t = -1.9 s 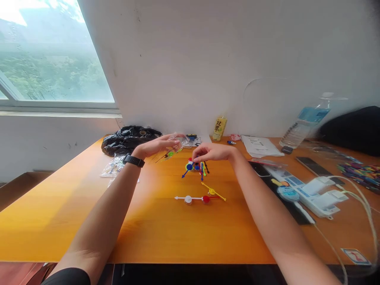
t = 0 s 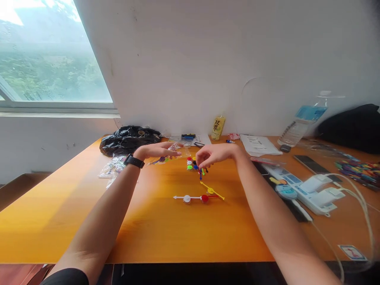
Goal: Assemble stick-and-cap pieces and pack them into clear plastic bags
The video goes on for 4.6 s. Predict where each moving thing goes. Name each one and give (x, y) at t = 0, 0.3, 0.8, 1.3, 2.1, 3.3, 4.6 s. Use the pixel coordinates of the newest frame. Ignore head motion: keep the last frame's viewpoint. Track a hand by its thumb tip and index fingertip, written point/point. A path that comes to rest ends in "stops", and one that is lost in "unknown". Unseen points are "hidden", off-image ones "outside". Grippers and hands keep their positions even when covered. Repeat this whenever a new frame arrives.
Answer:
clear plastic bag with toy pieces: (170, 154) (170, 153) (173, 150) (177, 151) (181, 152) (196, 150) (184, 148)
blue stick-and-cap piece: (162, 159) (162, 160) (161, 158) (164, 159) (170, 160) hidden hidden
yellow stick-and-cap piece: (211, 191) (210, 190) (207, 175) (203, 133) (182, 148) hidden (185, 153)
white stick-and-cap piece: (186, 199) (186, 199) (186, 199) (186, 199) (186, 199) (186, 199) (189, 132)
left hand: (177, 156)/(186, 147) (177, 158)/(185, 149) (180, 148)/(185, 145) (180, 145)/(188, 145) (186, 141)/(193, 147) unknown
right hand: (200, 171)/(200, 168) (202, 193)/(200, 184) (208, 173)/(207, 171) (215, 128)/(215, 129) (188, 144)/(187, 144) (192, 127)/(194, 126) (194, 135)/(193, 138)

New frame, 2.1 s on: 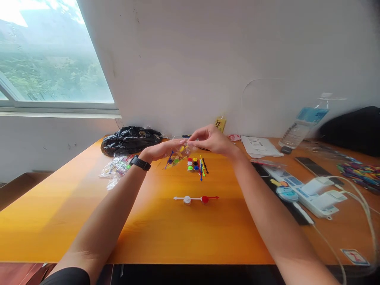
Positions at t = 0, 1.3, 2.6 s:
clear plastic bag with toy pieces: (181, 153) (197, 151) (184, 149)
white stick-and-cap piece: (187, 199) (187, 199) (190, 133)
right hand: (188, 145)/(187, 145) (193, 128)/(194, 127) (194, 135)/(193, 139)

